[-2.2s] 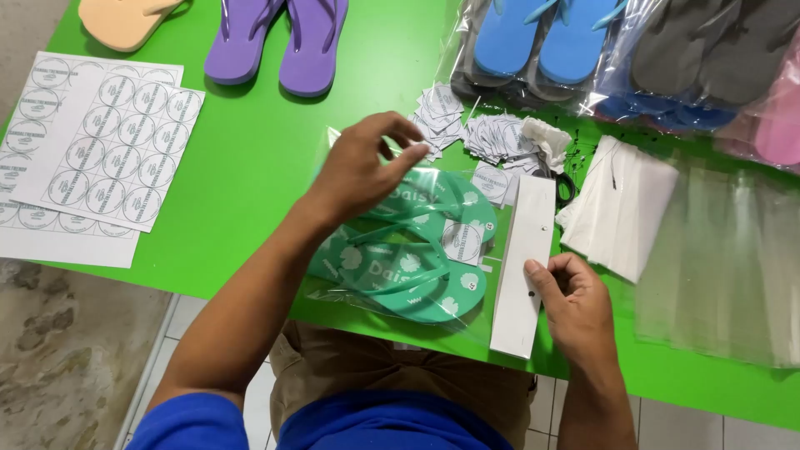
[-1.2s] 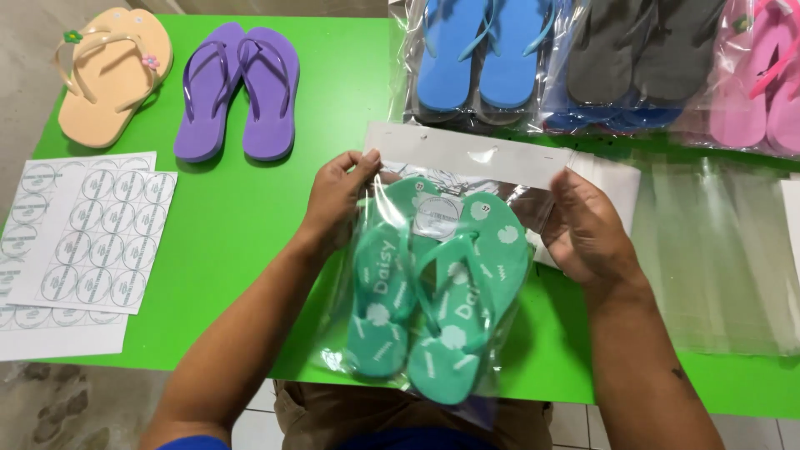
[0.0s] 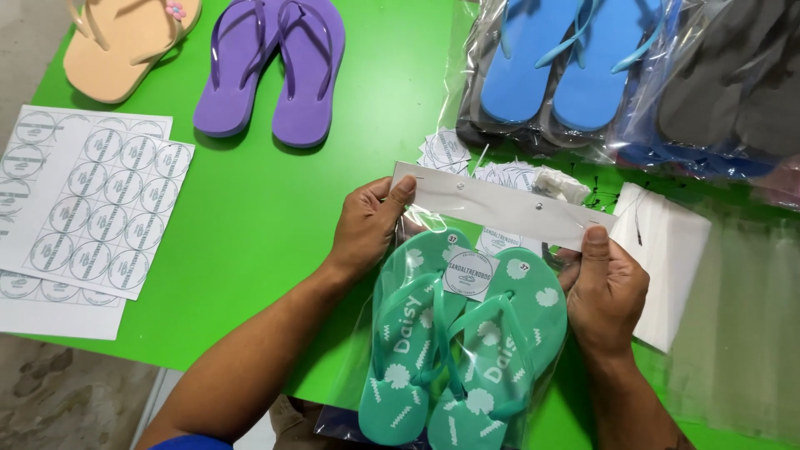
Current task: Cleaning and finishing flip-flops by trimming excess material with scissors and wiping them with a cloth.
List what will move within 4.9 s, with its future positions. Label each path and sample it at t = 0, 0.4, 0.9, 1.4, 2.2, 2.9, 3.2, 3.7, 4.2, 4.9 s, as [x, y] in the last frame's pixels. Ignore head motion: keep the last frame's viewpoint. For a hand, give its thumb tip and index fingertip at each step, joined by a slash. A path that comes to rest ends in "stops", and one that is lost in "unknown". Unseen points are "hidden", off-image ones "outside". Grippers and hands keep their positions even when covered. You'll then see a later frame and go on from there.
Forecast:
bagged pair of green flip-flops: [469, 319] [470, 323] [466, 317] [465, 317] [465, 297] [456, 278] [455, 279] [475, 290] [437, 220] [428, 197]
left hand: [416, 175]/[422, 200] [424, 193]/[432, 194] [431, 204]/[437, 217] [419, 196]/[431, 203] [408, 174]/[409, 203] [388, 162]/[393, 184] [388, 163]/[391, 187] [417, 186]/[439, 183] [346, 137]/[367, 128] [308, 143]/[328, 132]
right hand: [601, 228]/[560, 260] [596, 224]/[571, 275] [575, 223]/[568, 255] [590, 219]/[577, 260] [563, 228]/[548, 243] [555, 236]/[551, 250] [556, 234]/[548, 244] [571, 221]/[558, 241] [622, 246]/[516, 231] [478, 299]/[474, 276]

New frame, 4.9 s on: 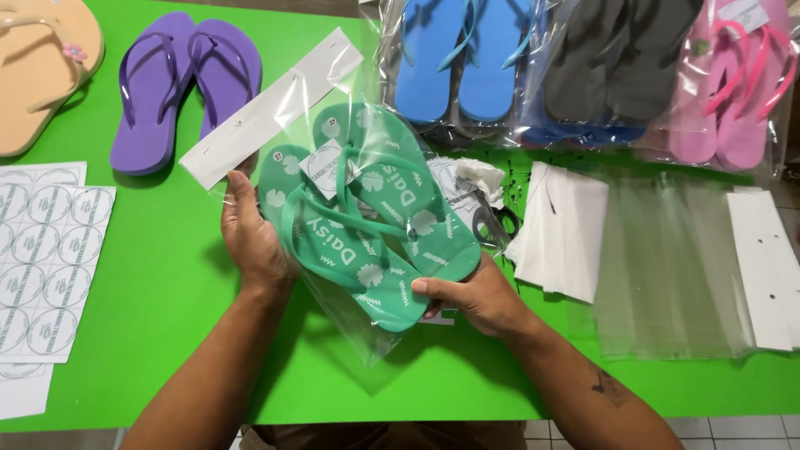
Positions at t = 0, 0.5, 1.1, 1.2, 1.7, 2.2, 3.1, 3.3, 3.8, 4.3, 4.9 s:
bagged pair of green flip-flops: [350, 200] [441, 106] outside outside [501, 32] stops
purple flip-flop: [152, 94] [152, 94] [152, 94] [152, 94] [152, 94] [152, 94] [152, 94] [152, 94] [152, 94] [145, 93] [178, 109]
left hand: [228, 167]/[248, 155] [220, 170]/[260, 147] [252, 158]/[280, 142] [255, 157]/[285, 144] [265, 156]/[291, 148] [298, 164]/[307, 161] [324, 195]/[327, 190] [311, 191]/[314, 186] [185, 129]/[116, 128] [182, 130]/[117, 118] [193, 127]/[144, 107]
right hand: [421, 289]/[415, 270] [468, 207]/[466, 194] [492, 50]/[498, 76] [491, 52]/[495, 76] [496, 100]/[481, 123] [432, 278]/[437, 296] [468, 237]/[470, 231] [461, 239]/[463, 235] stops

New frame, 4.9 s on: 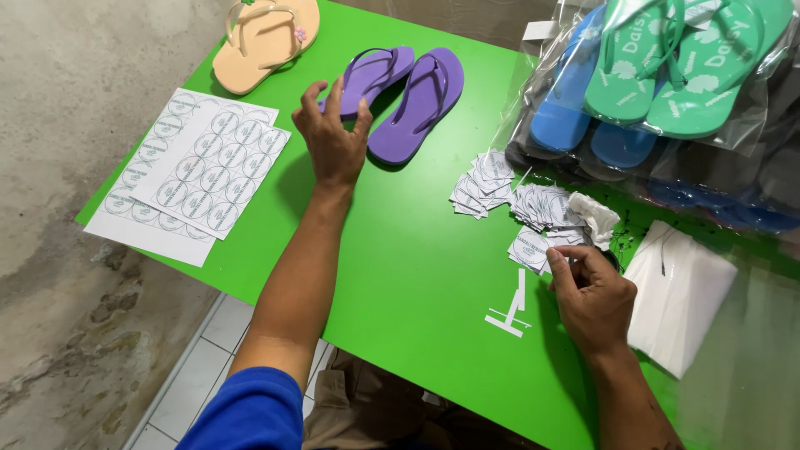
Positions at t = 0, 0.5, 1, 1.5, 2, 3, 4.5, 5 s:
purple flip-flop: [366, 81] [611, 172] [539, 261] [521, 264] [495, 224] [465, 268] [459, 226] [458, 230]
black-handled scissors: [592, 257] [592, 257] [592, 257] [592, 257] [592, 257] [592, 257] [589, 258] [611, 254]
left hand: [364, 100]/[338, 77] [520, 256]/[526, 235] [501, 211]/[508, 175] [511, 211]/[517, 202] [480, 170]/[483, 173] [520, 250]/[513, 286] [466, 160]/[488, 168] [466, 163]/[485, 167]
right hand: [552, 256]/[554, 255] [610, 300]/[592, 225] [541, 276]/[535, 268] [528, 274]/[516, 269] [517, 294]/[519, 248] [566, 266]/[553, 266] [584, 266]/[608, 272] [621, 273]/[637, 254]

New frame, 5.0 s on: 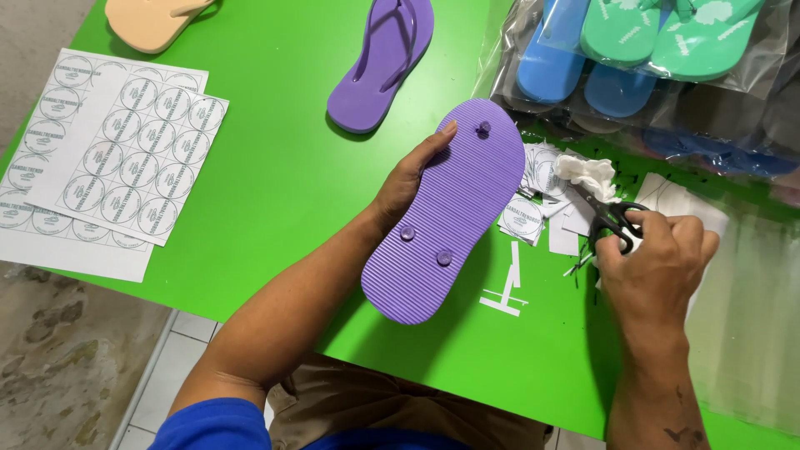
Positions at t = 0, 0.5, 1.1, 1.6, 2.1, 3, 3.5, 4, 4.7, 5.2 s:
purple flip-flop: [448, 211] [449, 214] [484, 237] [483, 247] [481, 258] [472, 260] [473, 261] [461, 241] [492, 263] [506, 278]
black-handled scissors: [605, 215] [618, 209] [568, 238] [556, 254] [548, 256] [546, 256] [547, 255] [603, 232] [604, 238] [616, 249]
left hand: [449, 128]/[471, 130] [442, 123]/[467, 130] [501, 185]/[501, 166] [506, 190]/[507, 168] [507, 182]/[517, 183] [501, 184]/[514, 188] [494, 182]/[508, 187] [473, 173]/[482, 187] [517, 243]/[526, 177] [553, 296]/[555, 169]
right hand: [617, 235]/[633, 213] [594, 231]/[633, 221] [570, 254]/[547, 277] [570, 266]/[541, 295] [564, 265]/[527, 294] [559, 258]/[528, 297] [559, 261]/[542, 300] [637, 249]/[559, 252] [547, 251]/[561, 225] [551, 241]/[565, 233]

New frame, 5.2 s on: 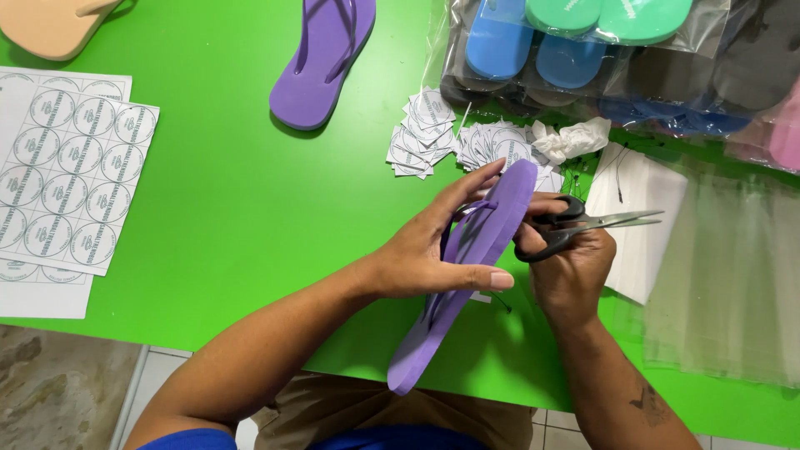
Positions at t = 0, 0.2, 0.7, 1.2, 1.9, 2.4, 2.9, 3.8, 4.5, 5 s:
purple flip-flop: [465, 269] [451, 268] [449, 291] [437, 248] [436, 229] [450, 239] [444, 236] [457, 241] [437, 205] [432, 204]
black-handled scissors: [575, 225] [571, 234] [575, 238] [591, 213] [554, 214] [546, 227] [551, 226] [567, 226] [523, 233] [536, 233]
left hand: [509, 286]/[502, 151] [484, 279]/[490, 162] [475, 208]/[500, 199] [462, 208]/[461, 172] [444, 178]/[445, 149] [453, 167]/[457, 154] [438, 156]/[437, 159] [449, 158]/[444, 158] [423, 162]/[400, 127] [418, 174]/[444, 169]
right hand: [510, 225]/[523, 214] [505, 223]/[521, 212] [508, 222]/[520, 211] [557, 200]/[515, 214] [501, 221]/[503, 219] [490, 239]/[496, 224] [494, 238]/[492, 224] [503, 224]/[507, 226] [480, 232]/[491, 240] [491, 228]/[501, 250]

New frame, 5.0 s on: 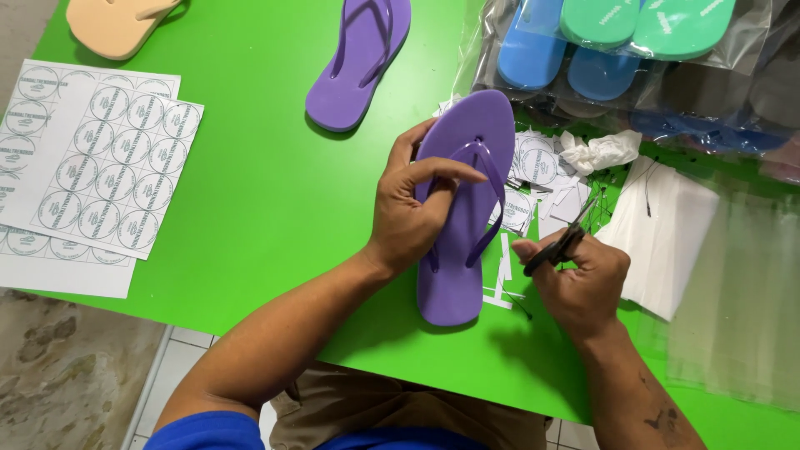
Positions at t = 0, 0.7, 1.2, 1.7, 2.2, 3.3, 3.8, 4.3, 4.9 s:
purple flip-flop: [462, 206] [474, 223] [471, 233] [466, 235] [467, 236] [458, 236] [468, 217] [458, 199] [472, 191]
black-handled scissors: [562, 240] [509, 241] [504, 236] [502, 224] [504, 226] [497, 226] [567, 213] [557, 214] [553, 217]
left hand: [449, 177]/[476, 173] [503, 211]/[505, 197] [500, 205]/[494, 198] [493, 193]/[488, 191] [497, 194]/[491, 189] [492, 197]/[485, 192] [462, 165]/[441, 105] [426, 139]/[407, 107] [437, 147]/[432, 121]
right hand: [518, 232]/[526, 256] [495, 241]/[524, 276] [494, 250]/[523, 262] [490, 243]/[524, 246] [493, 243]/[522, 251] [489, 245]/[507, 241] [528, 234]/[534, 231] [527, 237]/[523, 229] [521, 244]/[536, 224]

